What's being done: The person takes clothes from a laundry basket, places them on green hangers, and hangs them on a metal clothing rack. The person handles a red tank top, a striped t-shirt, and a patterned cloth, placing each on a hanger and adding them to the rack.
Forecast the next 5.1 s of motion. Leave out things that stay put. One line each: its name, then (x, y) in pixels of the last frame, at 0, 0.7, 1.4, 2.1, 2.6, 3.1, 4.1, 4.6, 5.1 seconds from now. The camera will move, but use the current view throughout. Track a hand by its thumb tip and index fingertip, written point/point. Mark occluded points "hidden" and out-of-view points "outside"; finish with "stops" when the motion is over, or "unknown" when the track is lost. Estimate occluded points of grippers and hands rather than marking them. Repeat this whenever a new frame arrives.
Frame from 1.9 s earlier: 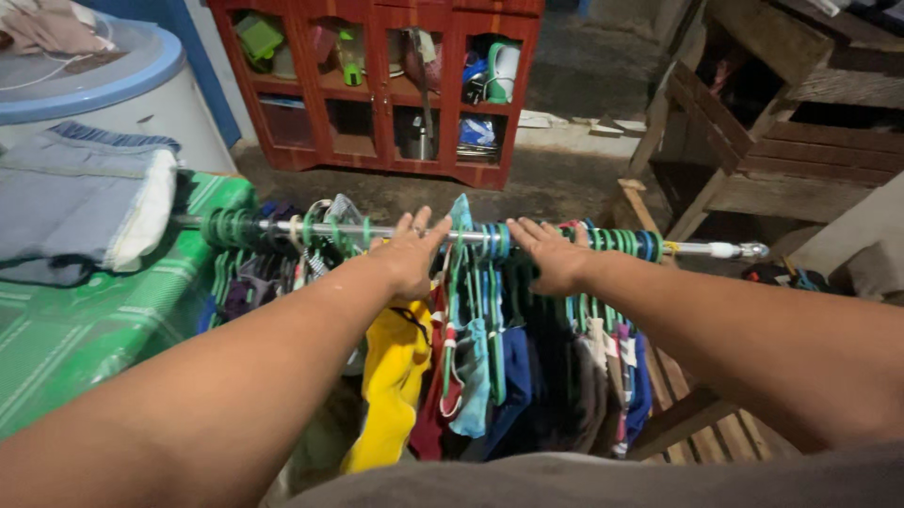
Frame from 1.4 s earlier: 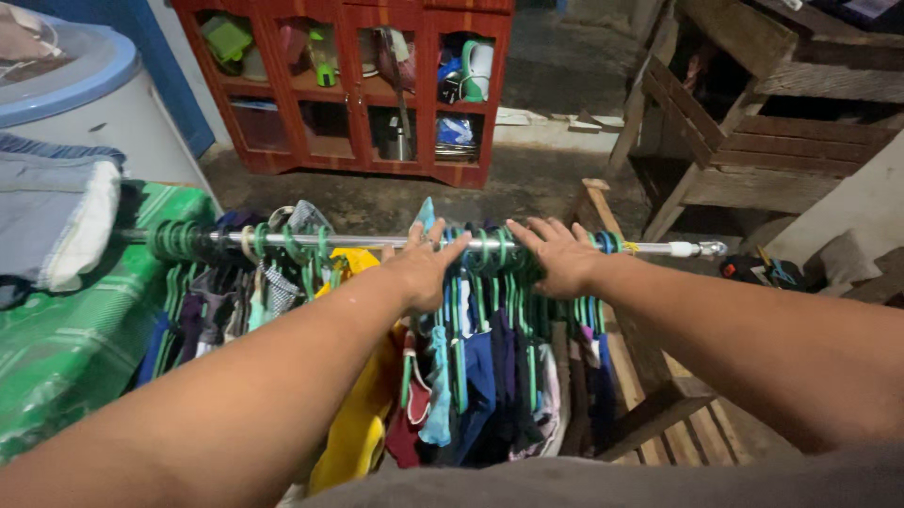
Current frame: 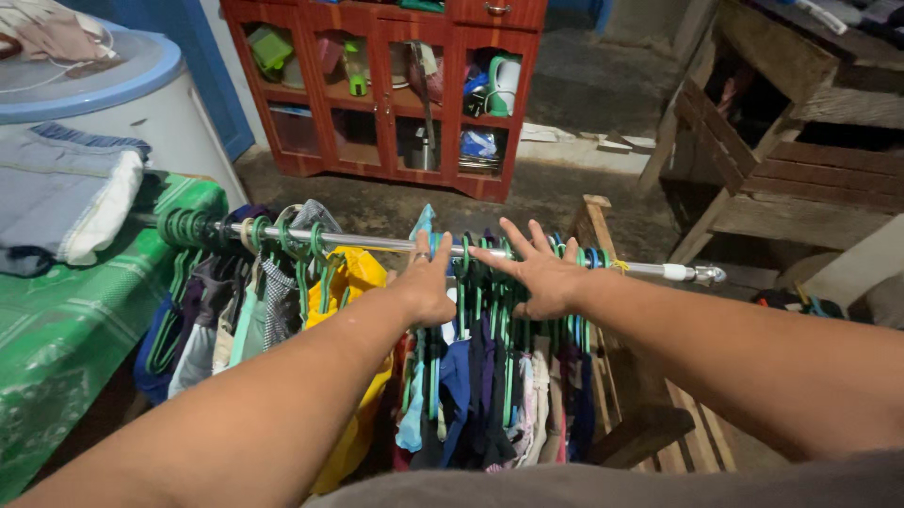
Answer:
red tank top on green hanger: (404, 409) (395, 380) (393, 379) (387, 386) (381, 415) stops
bunch of clothes on hangers: (501, 367) (501, 360) (501, 358) (500, 357) (477, 355) stops
left hand: (444, 312)/(443, 232) (339, 300)/(331, 235) (394, 312)/(423, 238) (395, 324)/(415, 237) (374, 296)/(379, 222) (314, 308)/(299, 228) outside outside outside
right hand: (522, 320)/(471, 253) (469, 308)/(437, 238) (466, 293)/(430, 235) (498, 308)/(465, 232) (460, 297)/(431, 222) (390, 298)/(347, 225) (86, 432)/outside outside outside

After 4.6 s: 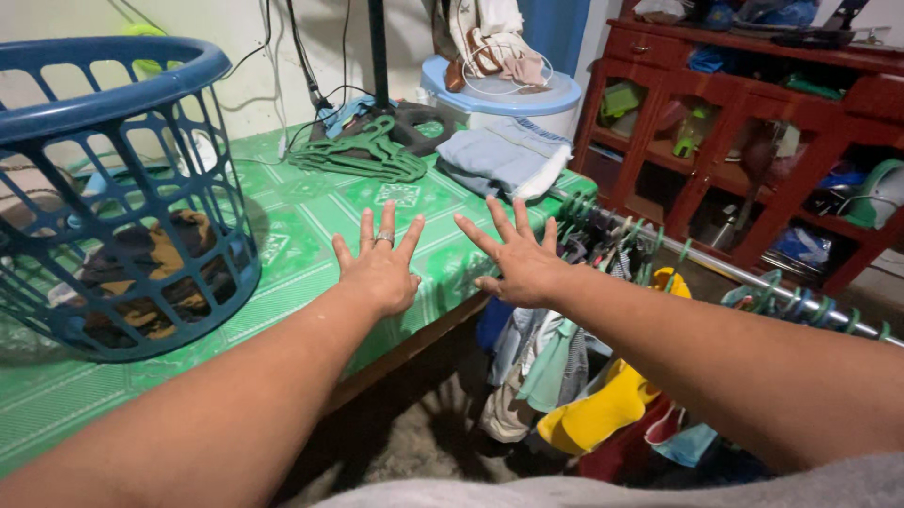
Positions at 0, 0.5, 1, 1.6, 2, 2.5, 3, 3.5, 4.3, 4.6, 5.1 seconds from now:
green plastic hanger: hidden hidden hidden (353, 143) (353, 143) (351, 147) (354, 152) (358, 145) (326, 87) (296, 116) (317, 196)
left hand: (415, 284)/(419, 215) (366, 292)/(367, 225) (339, 274)/(332, 209) (342, 228)/(329, 174) (335, 210)/(317, 160) (328, 207)/(307, 168) (329, 217)/(307, 187) (336, 215)/(316, 187) (362, 177)/(346, 152) (350, 193)/(334, 169) (345, 233)/(325, 197)
right hand: (479, 289)/(456, 219) (428, 291)/(404, 223) (392, 265)/(371, 200) (385, 225)/(366, 176) (402, 197)/(392, 172) (401, 204)/(392, 186) (402, 201)/(413, 193) (392, 201)/(404, 194) (353, 195)/(342, 175) (333, 213)/(336, 205) (357, 256)/(348, 249)

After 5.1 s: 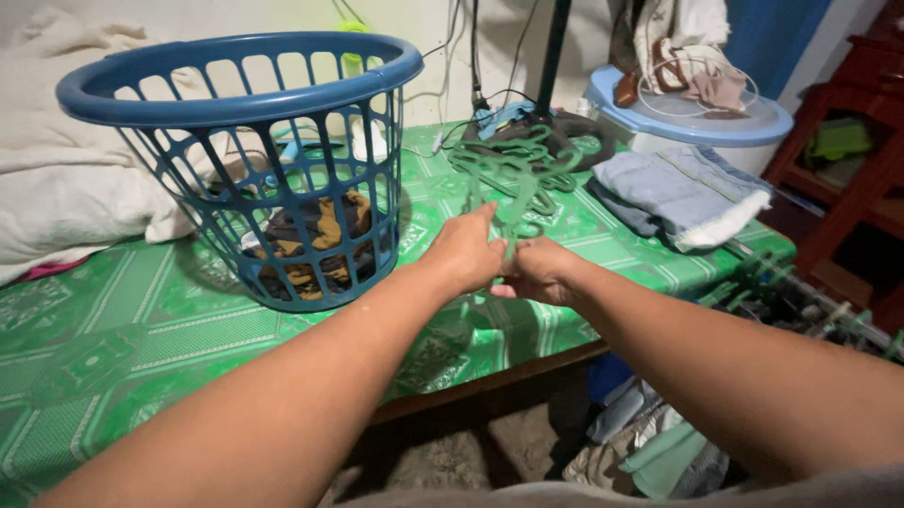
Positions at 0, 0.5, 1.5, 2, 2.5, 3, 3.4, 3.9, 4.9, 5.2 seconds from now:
blue laundry basket: (268, 167) (268, 167) (254, 167) (283, 154) (261, 163) (234, 181) (228, 185) (203, 187) (301, 159) (316, 156)
mustard and black striped shirt: (314, 243) (314, 243) (314, 243) (314, 243) (314, 243) (285, 216) (283, 223) (299, 241) (181, 109) (183, 92)
green plastic hanger: (508, 212) (499, 225) (479, 244) stops
left hand: (500, 243)/(486, 200) (460, 195)/(468, 172) (389, 116)/(357, 55) (401, 151)/(389, 94) (415, 151)/(394, 174) (377, 220)/(365, 229) (325, 184)/(324, 201) (295, 195)/(309, 204) (26, 34)/(67, 3) outside
right hand: (498, 264)/(490, 255) (506, 265)/(505, 265) (455, 101)/(457, 122) (413, 84)/(413, 90) (435, 122)/(432, 102) (434, 158)/(434, 102) (422, 158)/(419, 98) (414, 151)/(415, 89) (414, 130)/(430, 106) (418, 112)/(430, 105)

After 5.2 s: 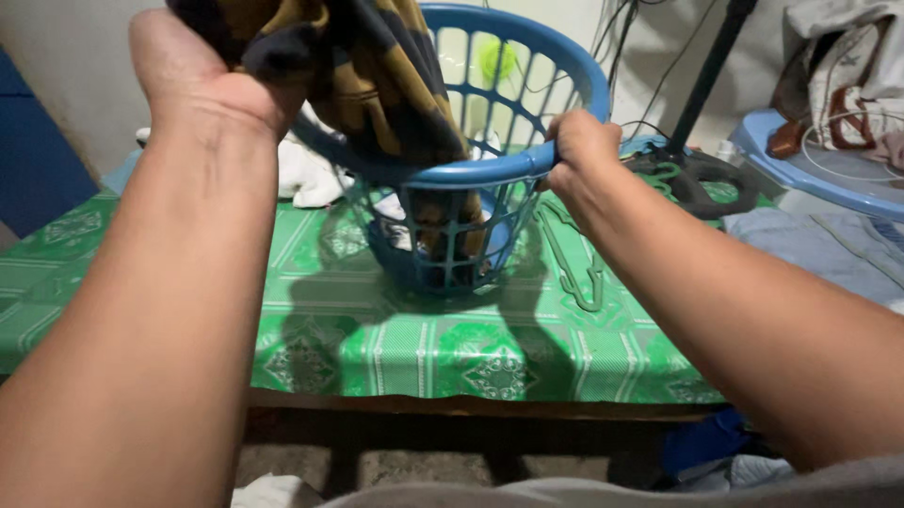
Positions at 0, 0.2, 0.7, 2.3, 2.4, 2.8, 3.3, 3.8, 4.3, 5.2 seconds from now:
blue laundry basket: (452, 152) (461, 157) (489, 160) (432, 174) (444, 173) (387, 164) stops
mustard and black striped shirt: (370, 85) (314, 86) (376, 154) hidden hidden (406, 214) (513, 241) (521, 334) (626, 354) (880, 381)
left hand: outside (172, 64)/(214, 22) (335, 125)/(281, 124) unknown
right hand: (554, 129)/(566, 124) (544, 106)/(576, 114) (540, 74)/(558, 74) (447, 122)/(463, 94) (449, 114)/(463, 82) (542, 34)/(449, 47) (652, 76)/(585, 61) (623, 124)/(583, 131) (724, 149)/(650, 157) (829, 280)/(776, 197)

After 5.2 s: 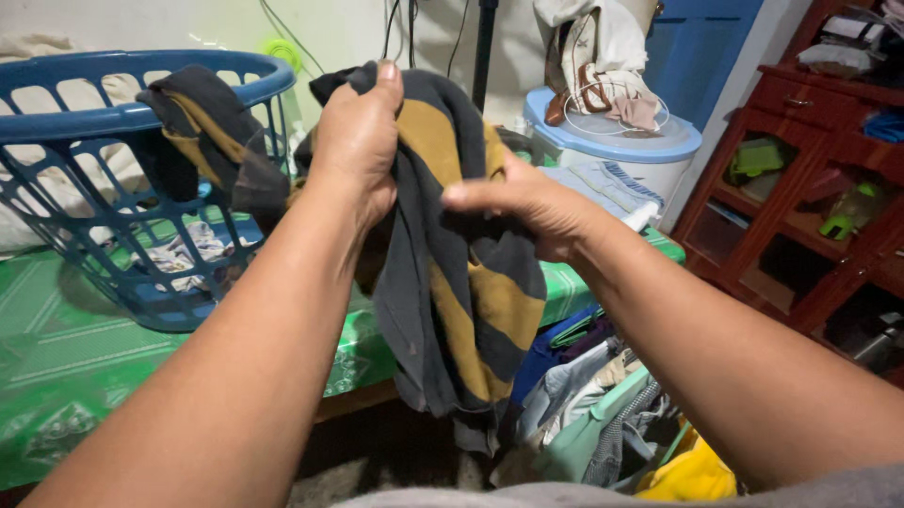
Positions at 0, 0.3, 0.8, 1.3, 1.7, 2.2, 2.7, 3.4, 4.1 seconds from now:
mustard and black striped shirt: (445, 247) (440, 235) (460, 254) (453, 244) (408, 278) (388, 280) (411, 283) (371, 290) (418, 315)
left hand: (388, 59)/(414, 77) (387, 75)/(403, 81) (395, 140)/(401, 161) (326, 134)/(332, 117) (362, 89)/(356, 47) (329, 99)/(321, 83) (361, 330)/(380, 335) (300, 135)/(333, 141) (379, 216)/(395, 211)
right hand: (457, 192)/(437, 142) (460, 215)/(446, 179) (509, 114)/(481, 133) (533, 145)/(514, 151) (441, 258)/(426, 199) (422, 187)/(399, 194) (463, 98)/(442, 99) (395, 290)/(385, 167) (413, 208)/(420, 208)

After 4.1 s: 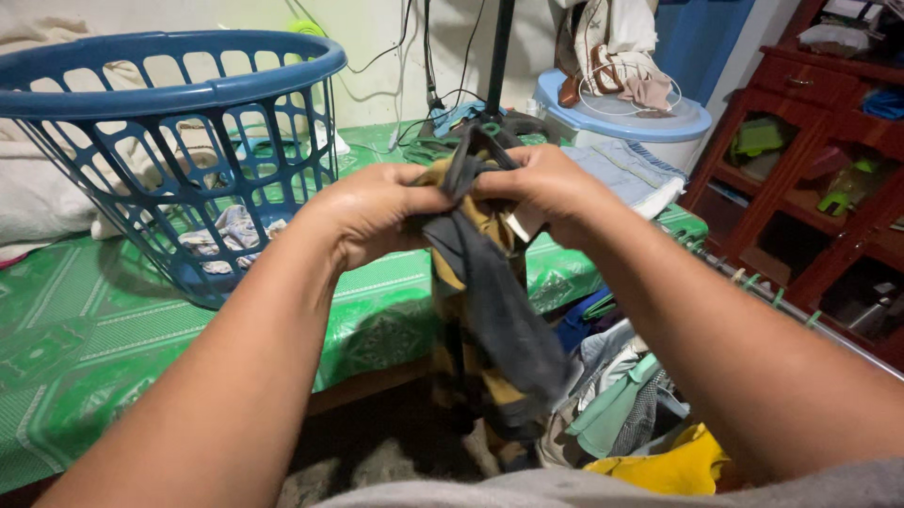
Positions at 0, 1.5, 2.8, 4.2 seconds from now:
mustard and black striped shirt: (483, 289) (524, 305) (471, 333) (544, 290)
left hand: (451, 191)/(459, 187) (470, 237)/(472, 226) (380, 214)/(383, 204) (476, 249)/(471, 261)
right hand: (477, 184)/(479, 185) (529, 162)/(505, 146) (632, 219)/(606, 223) (629, 168)/(595, 156)

